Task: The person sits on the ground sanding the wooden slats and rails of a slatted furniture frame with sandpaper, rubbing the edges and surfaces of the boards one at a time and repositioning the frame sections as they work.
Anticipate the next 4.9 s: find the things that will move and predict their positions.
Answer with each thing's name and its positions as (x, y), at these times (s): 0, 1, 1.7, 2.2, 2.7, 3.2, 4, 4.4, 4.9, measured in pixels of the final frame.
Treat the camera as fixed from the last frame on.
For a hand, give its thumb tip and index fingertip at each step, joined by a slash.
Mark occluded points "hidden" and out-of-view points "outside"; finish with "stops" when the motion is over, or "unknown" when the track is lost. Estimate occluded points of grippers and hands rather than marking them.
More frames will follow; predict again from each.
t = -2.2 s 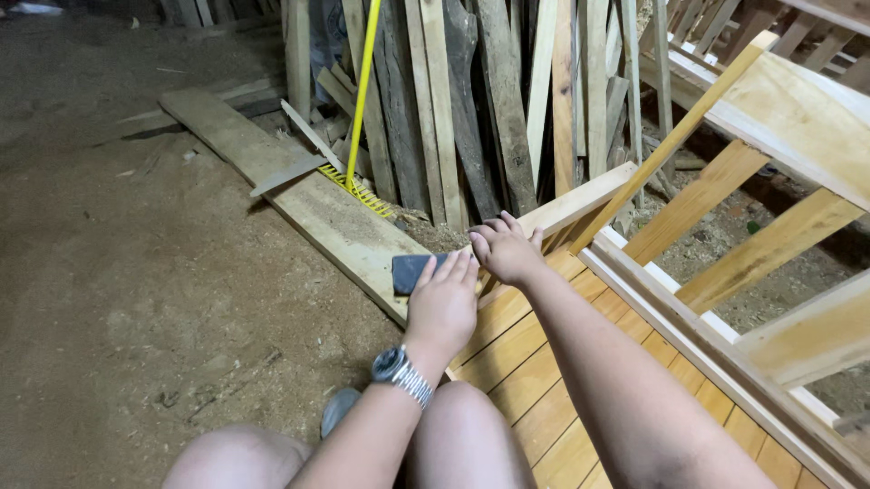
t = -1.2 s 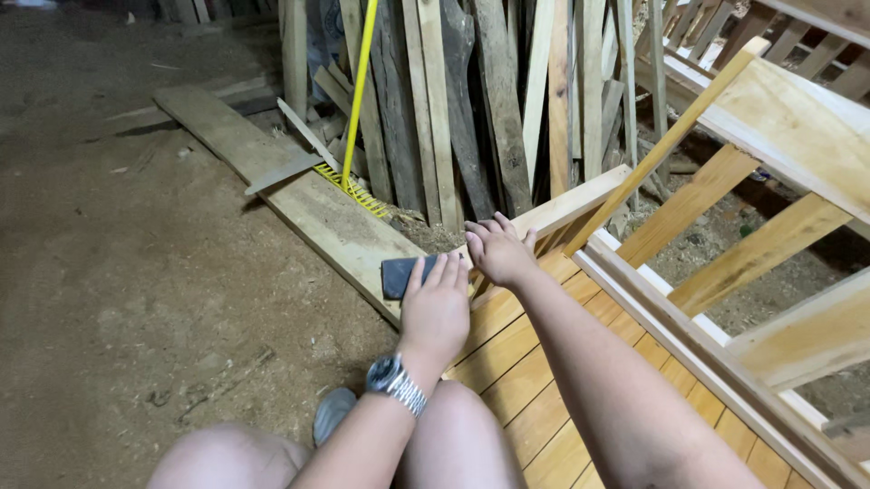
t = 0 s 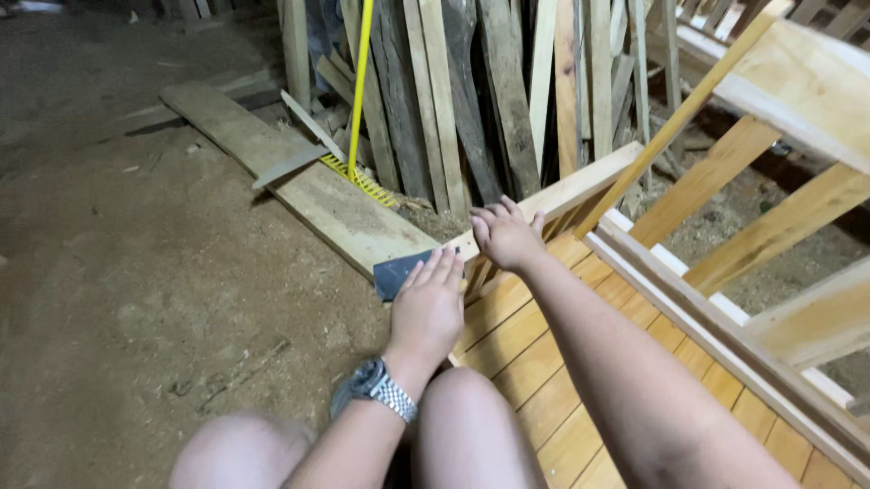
folded dark gray sandpaper: (398, 276) (408, 255) (405, 262) (395, 274) (438, 244) (439, 258) (435, 265) stops
left hand: (459, 288)/(459, 255) (462, 264)/(463, 237) (462, 260)/(462, 242) (455, 258)/(453, 236) (448, 267)/(441, 243) (455, 273)/(440, 250) (443, 271)/(427, 256) (443, 270)/(425, 258) (448, 274)/(432, 258)

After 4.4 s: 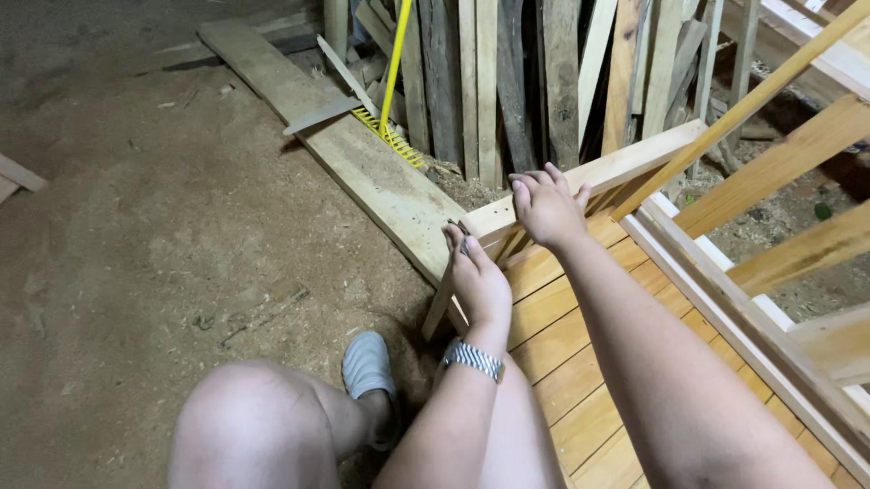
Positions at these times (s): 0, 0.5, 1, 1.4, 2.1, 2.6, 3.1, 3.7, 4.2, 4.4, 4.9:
folded dark gray sandpaper: (461, 235) (464, 236) (461, 238) (464, 240) (435, 231) (455, 241) (460, 245) (478, 263) (466, 249) (504, 243) (475, 258)
left hand: (468, 238)/(450, 224) (472, 243)/(457, 225) (464, 242)/(456, 224) (464, 240)/(459, 221) (439, 229)/(444, 219) (459, 235)/(449, 228) (464, 240)/(461, 235) (433, 229)/(448, 225) (440, 206)/(455, 206) (461, 210)/(472, 211) (480, 224)/(489, 212)
right hand: (518, 186)/(514, 178) (519, 185)/(516, 176) (519, 187)/(515, 179) (521, 186)/(516, 179) (517, 184)/(511, 178) (515, 185)/(510, 180) (514, 184)/(509, 180) (514, 189)/(510, 182) (501, 226)/(493, 213) (514, 233)/(516, 223) (477, 239)/(483, 248)

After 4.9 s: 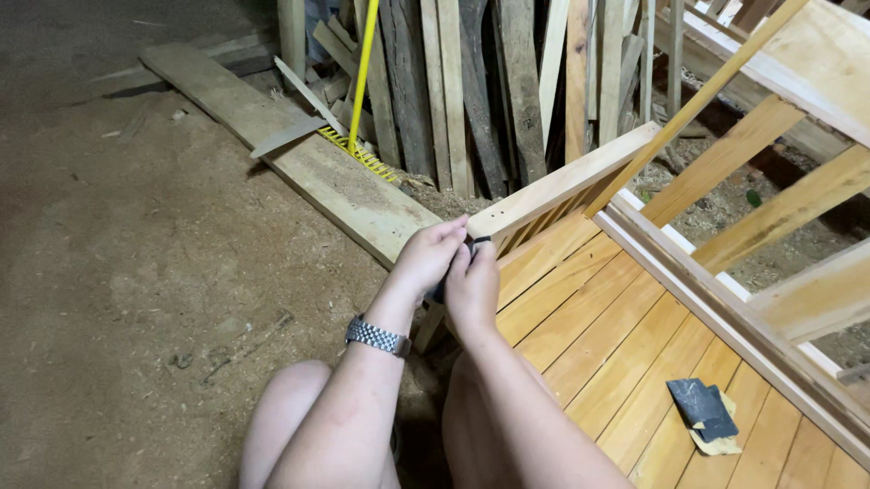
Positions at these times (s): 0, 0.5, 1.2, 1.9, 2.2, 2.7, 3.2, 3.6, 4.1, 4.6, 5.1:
folded dark gray sandpaper: (459, 265) (460, 275) (455, 277) (464, 278) (512, 237) (508, 218) (497, 212) (498, 212) (490, 213) (517, 201) (494, 219)
right hand: (460, 246)/(466, 255) (484, 245)/(478, 243) (484, 249)/(474, 252) (493, 249)/(483, 254) (530, 216)/(536, 213) (485, 251)/(488, 210) (503, 263)/(485, 204) (518, 238)/(501, 204) (515, 261)/(485, 227) (523, 245)/(499, 205) (508, 266)/(479, 225)

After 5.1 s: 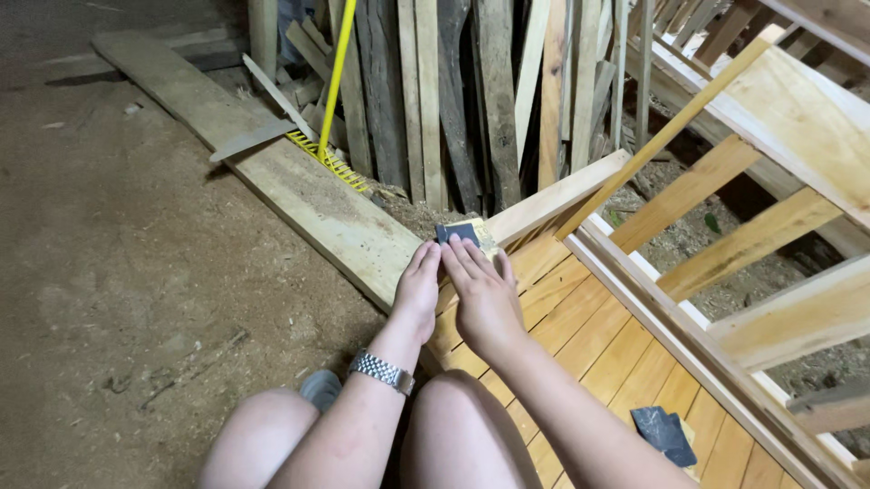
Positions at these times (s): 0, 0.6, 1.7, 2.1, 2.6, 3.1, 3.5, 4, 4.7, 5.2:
folded dark gray sandpaper: (465, 238) (456, 231) (478, 248) (474, 244) (474, 230) (481, 230) (489, 231) (480, 250) (473, 231) (464, 243)
left hand: (434, 244)/(443, 234) (396, 234)/(429, 236) (443, 243)/(451, 238) (440, 240)/(449, 242) (439, 239)/(447, 239) (442, 240)/(451, 238) (444, 243)/(453, 242) (440, 241)/(451, 240) (422, 235)/(444, 239) (419, 232)/(447, 241)
right hand: (477, 286)/(450, 244) (469, 279)/(439, 236) (487, 295)/(463, 247) (480, 288)/(456, 241) (473, 274)/(451, 228) (482, 271)/(460, 229) (493, 275)/(468, 231) (489, 292)/(460, 246) (480, 277)/(448, 235) (472, 289)/(442, 244)

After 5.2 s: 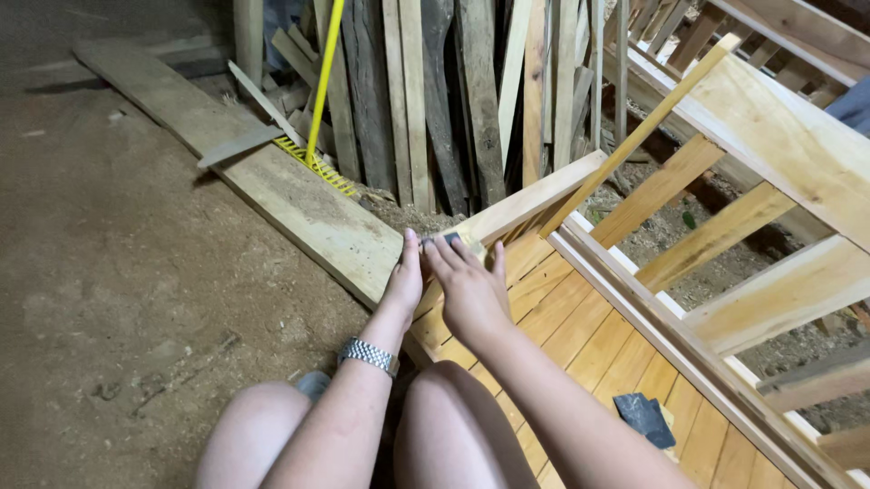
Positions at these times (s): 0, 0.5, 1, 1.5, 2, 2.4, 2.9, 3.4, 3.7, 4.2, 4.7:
folded dark gray sandpaper: (451, 243) (452, 250) (469, 232) (465, 225) (468, 237) (470, 239) (480, 240) (482, 233) (486, 234) (481, 236) (491, 229)
left hand: (407, 234)/(435, 243) (409, 235)/(436, 240) (428, 245)/(432, 244) (426, 241)/(421, 247) (422, 220)/(424, 235) (422, 220)/(420, 229) (447, 227)/(432, 237) (447, 227)/(436, 240) (454, 232)/(437, 242) (451, 232)/(439, 240) (455, 238)/(438, 244)
right hand: (460, 287)/(430, 244) (459, 287)/(433, 245) (464, 270)/(443, 231) (456, 271)/(446, 226) (462, 278)/(446, 234) (469, 280)/(451, 236) (478, 276)/(459, 230) (484, 271)/(466, 230) (486, 271)/(467, 229) (488, 275)/(466, 235) (509, 271)/(482, 229)

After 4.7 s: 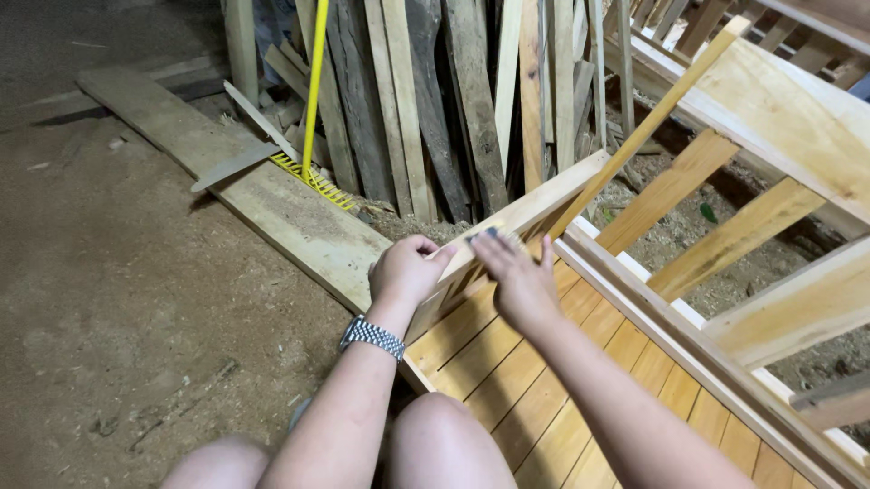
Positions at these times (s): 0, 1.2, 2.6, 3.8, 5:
folded dark gray sandpaper: (492, 238) (474, 253) (499, 226) (521, 219) (514, 283)
left hand: (454, 250)/(437, 257) (430, 245)/(434, 253) (447, 250)/(439, 258) (466, 271)/(476, 232) (468, 273)/(481, 236)
right hand: (514, 281)/(483, 239) (499, 279)/(471, 241) (490, 272)/(486, 225) (522, 253)/(513, 219) (534, 284)/(528, 265)

